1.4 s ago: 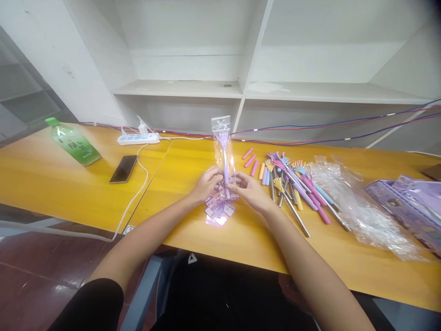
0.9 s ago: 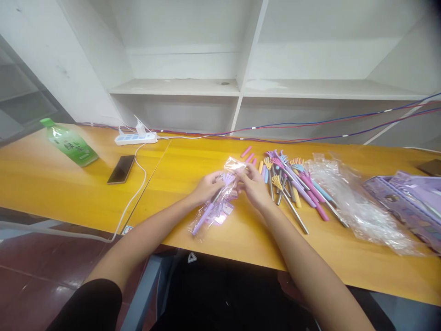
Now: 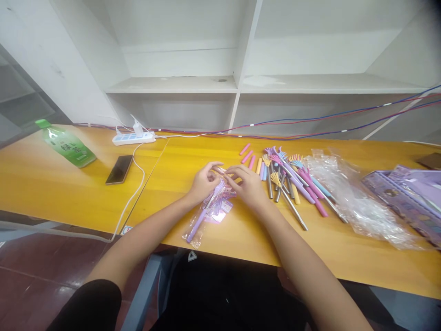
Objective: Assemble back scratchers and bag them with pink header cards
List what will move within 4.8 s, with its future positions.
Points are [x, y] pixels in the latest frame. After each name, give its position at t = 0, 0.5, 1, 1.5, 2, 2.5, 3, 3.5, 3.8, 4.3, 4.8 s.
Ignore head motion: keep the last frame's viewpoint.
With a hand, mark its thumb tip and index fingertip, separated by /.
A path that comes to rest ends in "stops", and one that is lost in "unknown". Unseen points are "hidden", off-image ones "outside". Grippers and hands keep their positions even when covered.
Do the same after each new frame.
pink header card: hidden hidden hidden hidden hidden [228, 190] [242, 167] [235, 167] [234, 168] [236, 165] [233, 168]
right hand: [226, 177]/[224, 176] [226, 178]/[226, 176] [226, 179]/[224, 178] [229, 176]/[229, 177] [239, 168]/[236, 169] [225, 191]/[229, 187] [243, 164]/[246, 161] [236, 168]/[242, 163] [235, 168]/[241, 164] [238, 167]/[243, 166] [234, 168]/[240, 168]

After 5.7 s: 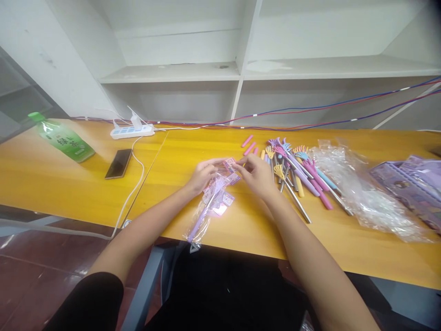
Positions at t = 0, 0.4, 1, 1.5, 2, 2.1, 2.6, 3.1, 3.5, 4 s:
purple back scratcher in clear bag: [206, 208] [207, 207] [205, 212] [204, 215] [203, 217] [203, 216] [209, 210] [211, 211] stops
pink header card: [229, 165] [231, 165] [223, 172] [220, 177] [219, 177] [219, 177] [224, 171] [225, 170] stops
left hand: [221, 170]/[230, 161] [221, 171]/[230, 160] [225, 167]/[226, 158] [221, 164]/[216, 157] [221, 161]/[216, 157] [220, 161]/[216, 158] [227, 171]/[225, 164] stops
right hand: [234, 164]/[239, 167] [237, 164]/[239, 166] [231, 170]/[232, 172] [232, 175]/[223, 173] [227, 172]/[229, 164] [225, 174]/[227, 170] [232, 168]/[227, 167] [230, 169]/[233, 174] [226, 169]/[238, 173] [230, 170]/[237, 176]

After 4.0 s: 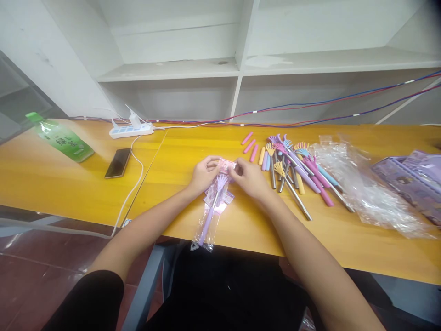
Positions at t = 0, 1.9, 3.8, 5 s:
purple back scratcher in clear bag: [213, 208] [435, 191] hidden hidden
pink telescopic back scratcher: [318, 174] [318, 174] [330, 174] [228, 168]
left hand: [225, 167]/[222, 161] [217, 166]/[221, 160] [222, 175]/[227, 168] [235, 172]/[231, 182]
right hand: [229, 168]/[237, 174] outside [322, 170]/[323, 175] [232, 161]/[229, 166]

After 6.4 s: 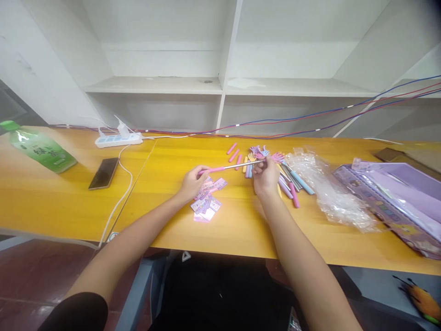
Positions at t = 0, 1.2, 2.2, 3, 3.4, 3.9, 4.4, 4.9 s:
pink telescopic back scratcher: [234, 166] [227, 162] [229, 167] [228, 168] [225, 168] [224, 170] stops
left hand: [209, 172]/[211, 172] [194, 159]/[192, 163] [191, 161]/[192, 163] [196, 162]/[198, 169] [197, 163]/[198, 168] [200, 166]/[201, 169] [204, 168]/[205, 172] [205, 168]/[205, 172]
right hand: [268, 151]/[264, 161] [251, 156]/[259, 156] [263, 156]/[260, 164] [259, 158]/[259, 166] [253, 160]/[250, 168] [250, 162]/[247, 170] [246, 163]/[245, 171] [244, 165]/[242, 172]

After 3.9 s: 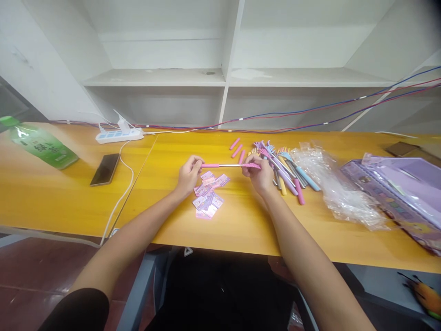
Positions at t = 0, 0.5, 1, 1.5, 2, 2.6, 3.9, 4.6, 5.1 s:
pink telescopic back scratcher: [227, 165] [227, 167] [226, 168] [230, 166] [218, 175] [215, 176] [225, 194] [213, 193] [211, 208]
left hand: [201, 161]/[203, 165] [206, 163]/[207, 168] [207, 164]/[207, 168] [209, 166]/[207, 174] [213, 179]/[210, 178] [191, 174]/[190, 177] [144, 186]/[145, 190] [200, 196]/[200, 196] [200, 209]/[202, 210]
right hand: [254, 157]/[250, 166] [250, 158]/[248, 167] [247, 160]/[245, 168] [251, 156]/[250, 166] [222, 176]/[230, 180] [244, 181]/[244, 185] [318, 202]/[325, 209] [235, 191]/[230, 194] [222, 207]/[221, 209]

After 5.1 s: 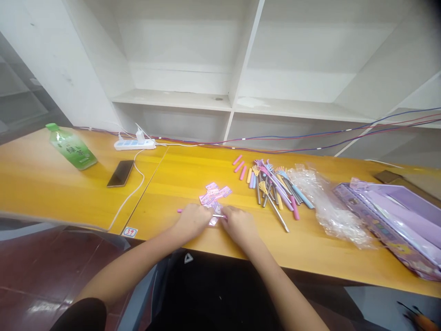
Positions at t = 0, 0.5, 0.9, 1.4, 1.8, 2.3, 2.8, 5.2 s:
pink telescopic back scratcher: [215, 216] [215, 217] [231, 210] [231, 217] [234, 216] [223, 207] [216, 210] [223, 188]
left hand: [205, 215]/[206, 217] [210, 218]/[209, 221] [155, 191]/[156, 193] [151, 198]/[154, 200] [153, 196]/[156, 199] [191, 207]/[193, 208] [207, 212]/[207, 214] [206, 193]/[207, 195]
right hand: [225, 216]/[224, 218] [218, 218]/[219, 221] [308, 220]/[310, 230] [309, 231]/[317, 241] [315, 231]/[327, 242] [260, 212]/[256, 217] [227, 213]/[225, 216] [246, 189]/[247, 194]

